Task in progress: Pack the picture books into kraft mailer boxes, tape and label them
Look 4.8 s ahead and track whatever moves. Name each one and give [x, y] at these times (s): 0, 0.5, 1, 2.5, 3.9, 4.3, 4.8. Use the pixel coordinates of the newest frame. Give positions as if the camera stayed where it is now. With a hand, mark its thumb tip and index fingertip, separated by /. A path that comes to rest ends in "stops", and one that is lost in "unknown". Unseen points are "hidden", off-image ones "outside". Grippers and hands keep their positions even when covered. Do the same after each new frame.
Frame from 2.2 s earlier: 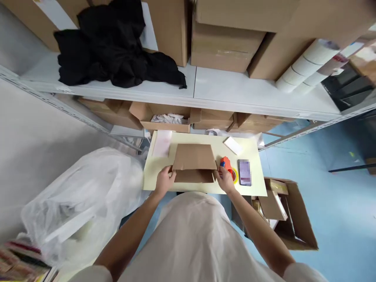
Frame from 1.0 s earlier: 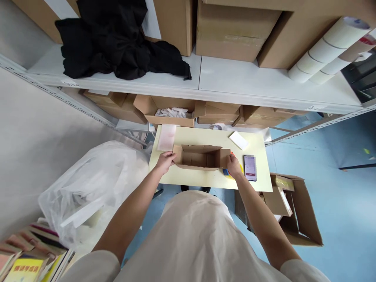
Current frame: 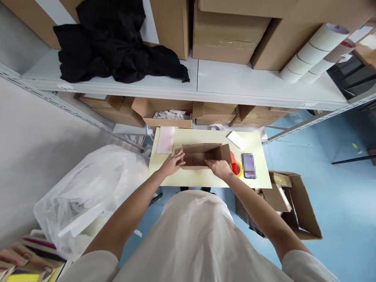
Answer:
pale pink wrapped picture book: [166, 139] [166, 139] [166, 139] [166, 139] hidden [153, 136] [203, 152]
left hand: [184, 163]/[185, 154] [188, 171]/[184, 152] [191, 172]/[183, 155] [191, 173]/[179, 155] unknown
right hand: [210, 168]/[204, 163] [210, 172]/[204, 165] [209, 150]/[209, 141] [212, 169]/[224, 151] unknown

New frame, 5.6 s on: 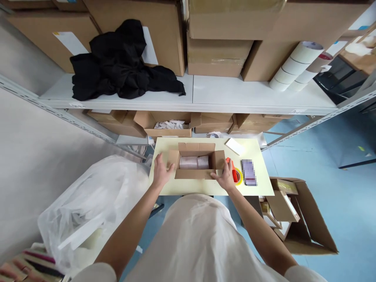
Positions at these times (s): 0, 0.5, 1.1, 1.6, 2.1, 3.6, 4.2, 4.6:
blue and orange tape dispenser: [234, 173] [234, 173] [234, 173] [234, 173] [234, 173] [231, 169] [222, 153] [210, 159]
left hand: [174, 163]/[167, 153] [182, 175]/[180, 160] [181, 167]/[183, 162] [181, 162]/[175, 151] [182, 162]/[178, 151] [197, 174]/[194, 161] stops
right hand: [211, 173]/[223, 160] [212, 175]/[214, 159] [212, 170]/[209, 165] [212, 161]/[211, 143] [212, 166]/[202, 156] [221, 175]/[224, 174] [230, 147]/[233, 156] [212, 150]/[221, 158]

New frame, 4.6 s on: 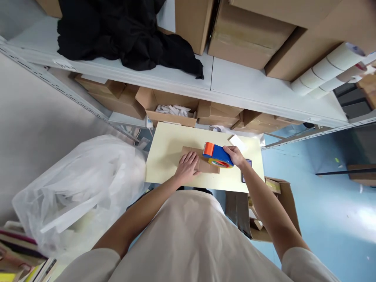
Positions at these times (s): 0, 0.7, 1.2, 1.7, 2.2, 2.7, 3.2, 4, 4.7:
blue and orange tape dispenser: [218, 156] [218, 158] [216, 159] [206, 159] [205, 157] [205, 158] [206, 157] [231, 163] [237, 164]
left hand: [199, 171]/[199, 157] [204, 156]/[203, 153] [201, 153]/[200, 154] [174, 152]/[171, 155] [181, 155]/[181, 156] [178, 156]/[185, 155] [186, 173]/[191, 145] [182, 169]/[188, 143] [219, 172]/[219, 152]
right hand: [222, 147]/[229, 156] [223, 150]/[228, 159] [220, 152]/[226, 160] [209, 152]/[219, 160] [208, 151]/[217, 159] [208, 151]/[217, 160] [207, 151]/[216, 160] [234, 158]/[239, 165] [239, 159]/[243, 166]

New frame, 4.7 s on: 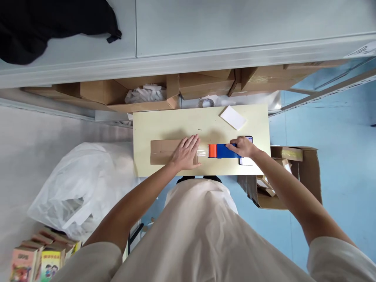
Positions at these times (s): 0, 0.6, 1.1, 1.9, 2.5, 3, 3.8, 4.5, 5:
small kraft mailer box: [175, 152] [174, 154] [171, 156] [171, 155] [170, 155] [172, 153] [166, 151] [177, 145] [183, 145]
blue and orange tape dispenser: [224, 151] [217, 150] [227, 145] [224, 154] [224, 154] [224, 154] [222, 153] [222, 154] [219, 158]
left hand: [201, 164]/[200, 140] [195, 168]/[202, 152] [186, 156]/[182, 136] [155, 161]/[156, 148] [158, 165]/[157, 151] [158, 147]/[157, 144] [165, 150]/[160, 137] [190, 160]/[193, 138] [211, 140]/[210, 133]
right hand: [227, 145]/[234, 152] [203, 146]/[207, 147] [230, 152]/[233, 150] [199, 169]/[205, 149] [192, 164]/[197, 145] [194, 144]/[198, 142] [204, 160]/[208, 153] [214, 159]/[218, 158] [222, 166]/[227, 169]

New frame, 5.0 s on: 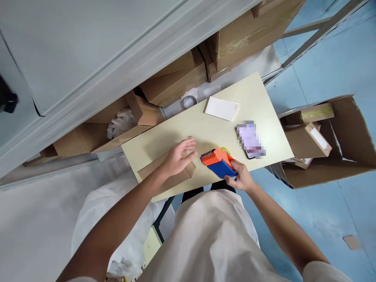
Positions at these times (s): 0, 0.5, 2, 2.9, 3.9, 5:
small kraft mailer box: [167, 170] [167, 170] [170, 168] [164, 170] [177, 161] [176, 160]
blue and orange tape dispenser: [219, 164] [216, 175] [223, 182] [208, 188] [210, 155] [218, 189]
left hand: [196, 154]/[196, 142] [207, 161]/[207, 161] [189, 149]/[186, 146] [180, 155]/[182, 143] [186, 154]/[190, 140] [181, 153]/[174, 136]
right hand: [224, 175]/[231, 175] [222, 188]/[226, 185] [227, 177]/[221, 183] [211, 183]/[206, 185] [215, 145]/[209, 150] [220, 180]/[214, 186]

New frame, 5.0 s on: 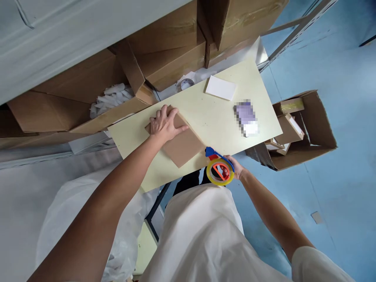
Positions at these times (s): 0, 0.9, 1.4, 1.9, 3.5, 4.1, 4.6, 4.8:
small kraft mailer box: [177, 138] [167, 139] [169, 140] [168, 136] [161, 144] stops
blue and orange tape dispenser: [219, 167] [213, 151] [209, 154] [194, 120] [206, 138] [212, 131] [217, 130] [220, 130]
left hand: [184, 128]/[176, 111] [180, 136]/[170, 115] [174, 129]/[154, 118] [177, 140]/[159, 107] [183, 140]/[168, 119] [184, 143]/[171, 122] [185, 142]/[171, 121] [179, 139]/[161, 119]
right hand: [222, 156]/[216, 162] [217, 140]/[209, 147] [214, 144]/[206, 150] [195, 108]/[192, 115] [209, 128]/[205, 135] [197, 106]/[197, 110] unknown

